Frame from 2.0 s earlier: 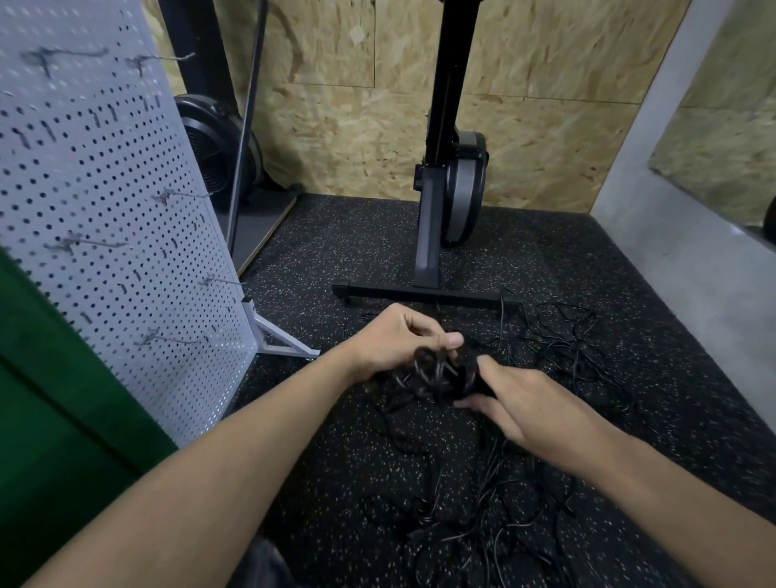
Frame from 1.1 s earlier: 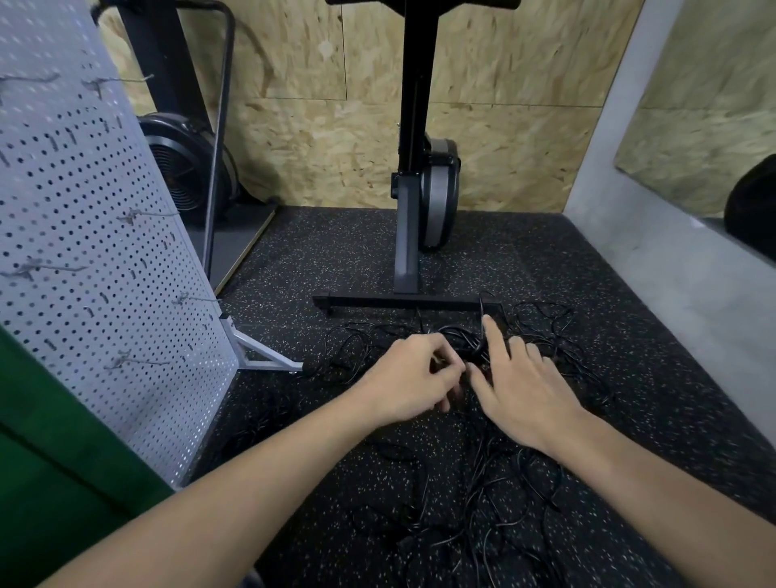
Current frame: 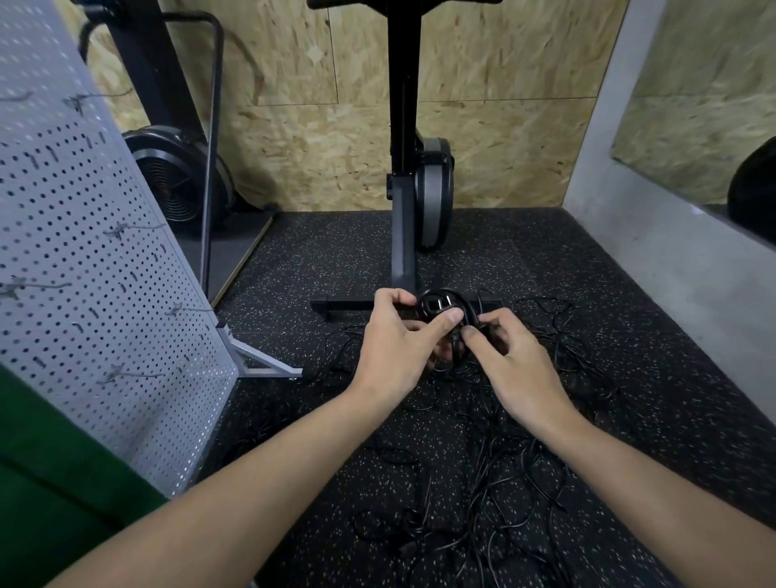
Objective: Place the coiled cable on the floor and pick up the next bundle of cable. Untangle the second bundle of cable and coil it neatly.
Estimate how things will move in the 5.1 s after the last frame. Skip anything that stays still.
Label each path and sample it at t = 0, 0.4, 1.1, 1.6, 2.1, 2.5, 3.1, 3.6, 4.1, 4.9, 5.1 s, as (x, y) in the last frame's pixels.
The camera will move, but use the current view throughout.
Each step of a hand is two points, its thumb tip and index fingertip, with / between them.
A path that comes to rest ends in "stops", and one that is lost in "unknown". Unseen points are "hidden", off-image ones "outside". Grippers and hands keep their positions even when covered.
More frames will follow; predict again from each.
black bundled power cable: (446, 318) (435, 330) (417, 340) (414, 353) (419, 373) (405, 372) (376, 398) (321, 397) (233, 424) (249, 435) (242, 450)
left hand: (456, 311)/(418, 302) (422, 309)/(431, 315) (416, 345)/(420, 322) (405, 343)/(413, 341) (393, 383)/(404, 368) (378, 361)/(374, 347) (370, 423)/(362, 370) (302, 410)/(283, 396) (240, 423)/(211, 427) (258, 454)/(257, 442) (274, 483)/(267, 478)
right hand: (466, 325)/(470, 327) (443, 342)/(451, 334) (440, 356)/(432, 333) (436, 370)/(428, 339) (444, 372)/(433, 356) (435, 387)/(434, 370) (391, 420)/(399, 378) (352, 420)/(361, 367) (337, 433)/(334, 396) (375, 496)/(375, 482) (371, 514)/(370, 499)

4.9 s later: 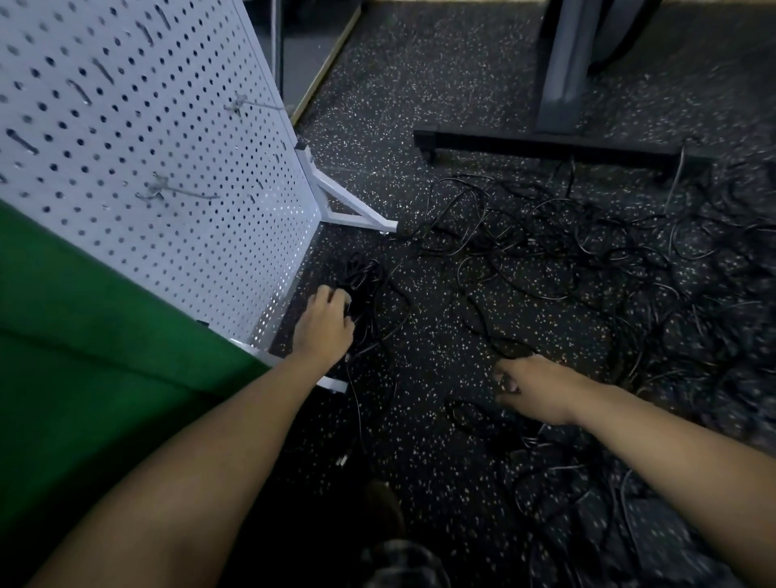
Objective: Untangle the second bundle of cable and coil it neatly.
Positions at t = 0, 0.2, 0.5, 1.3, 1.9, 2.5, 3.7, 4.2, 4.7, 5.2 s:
black bundled power cable: (343, 297) (335, 315) (335, 315) (335, 315) hidden hidden hidden hidden hidden hidden
long black power cable with socket end: (359, 418) (359, 418) (358, 406) (539, 355) outside outside outside outside outside outside
left hand: (348, 316)/(347, 302) (367, 352)/(359, 345) (378, 425)/(368, 401) (541, 323)/(527, 315) outside outside outside outside/(727, 273) outside outside
right hand: (495, 398)/(492, 378) (489, 417)/(484, 396) (476, 448)/(472, 430) (531, 332)/(523, 338) outside unknown

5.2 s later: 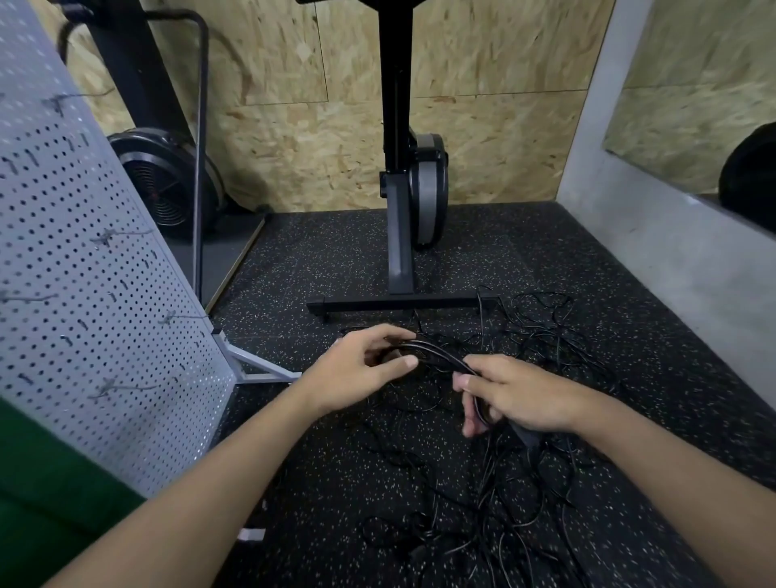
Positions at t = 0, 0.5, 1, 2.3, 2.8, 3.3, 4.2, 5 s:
long black power cable with socket end: (443, 358) (432, 320) (426, 328) (429, 376) (440, 367) (450, 327) (436, 346) (512, 309)
left hand: (418, 361)/(418, 342) (394, 322)/(408, 318) (396, 320)/(410, 313) (445, 373)/(420, 359) (406, 353)/(409, 344) (405, 356)/(416, 364) (421, 333)/(416, 374) (412, 402)/(406, 407)
right hand: (455, 377)/(457, 393) (455, 339)/(444, 349) (434, 352)/(426, 372) (424, 404)/(443, 402) (443, 384)/(445, 397) (460, 345)/(455, 361) (430, 381)/(433, 397) (512, 323)/(510, 335)

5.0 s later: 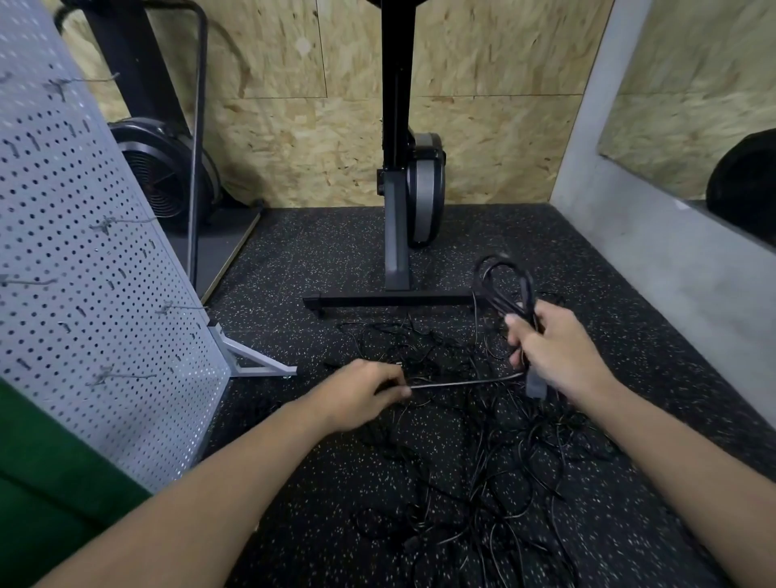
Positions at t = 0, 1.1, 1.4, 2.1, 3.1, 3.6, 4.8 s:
long black power cable with socket end: (509, 303) (450, 312) (440, 329) (473, 299) (450, 338) (467, 303) (511, 310)
left hand: (411, 392)/(405, 397) (399, 326)/(412, 330) (411, 323)/(434, 336) (440, 407)/(447, 397) (402, 305)/(407, 325) (414, 304)/(427, 315) (425, 386)/(421, 389)
right hand: (510, 316)/(507, 328) (457, 336)/(460, 352) (440, 345)/(436, 344) (458, 311)/(447, 321) (456, 349)/(465, 370) (459, 318)/(452, 328) (501, 318)/(505, 333)

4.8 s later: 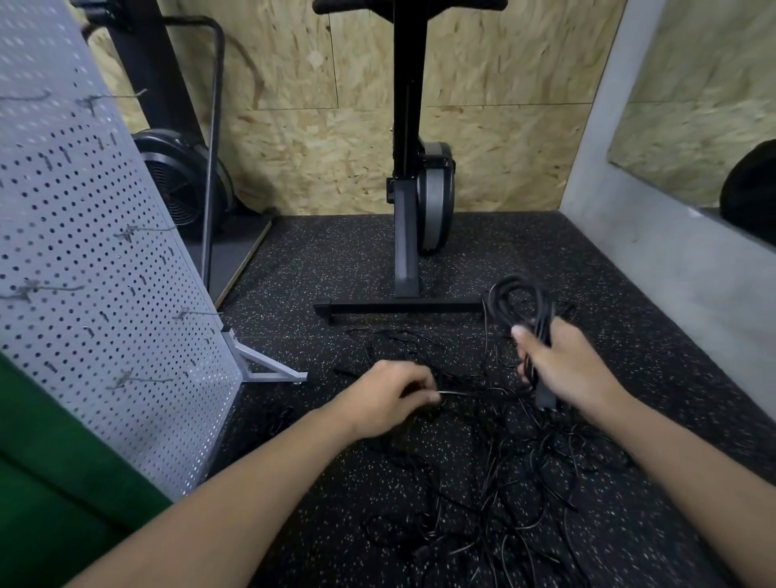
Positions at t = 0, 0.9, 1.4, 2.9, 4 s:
long black power cable with socket end: (524, 318) (465, 344) (461, 349) (441, 370) (500, 341)
left hand: (437, 393)/(433, 396) (412, 365)/(418, 374) (401, 345)/(397, 354) (428, 332)/(415, 342) (455, 378)/(446, 377)
right hand: (514, 326)/(518, 341) (463, 358)/(481, 378) (457, 380)/(452, 380) (422, 391)/(441, 396) (485, 343)/(505, 360)

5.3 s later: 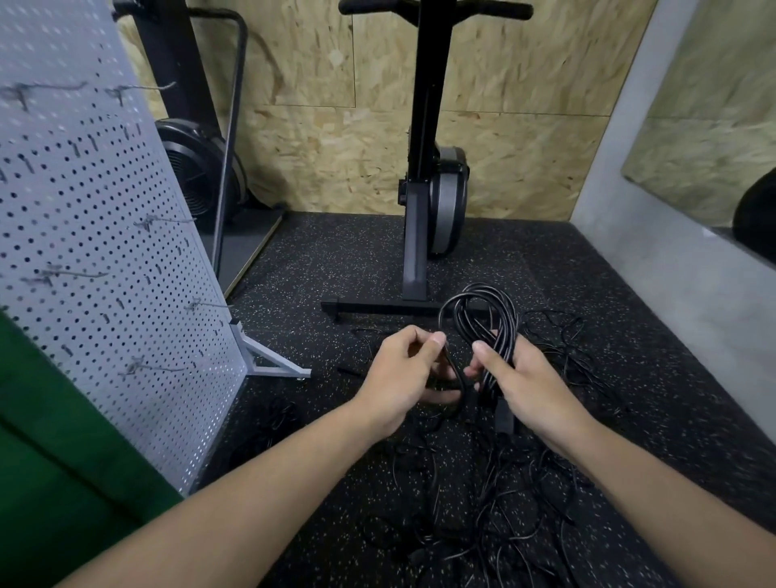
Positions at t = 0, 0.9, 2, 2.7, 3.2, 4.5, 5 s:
long black power cable with socket end: (487, 327) (516, 320) (477, 364) (473, 341) (514, 321) (473, 400) (507, 336)
left hand: (442, 335)/(443, 353) (450, 440)/(458, 448) (414, 336)/(421, 351) (437, 329)/(438, 335) (463, 439)/(478, 442) (474, 378)/(438, 360) (429, 353)/(432, 360)
right hand: (473, 340)/(472, 360) (497, 323)/(492, 327) (468, 368)/(471, 391) (457, 365)/(450, 348) (492, 322)/(487, 329) (455, 434)/(460, 427) (480, 355)/(476, 366)

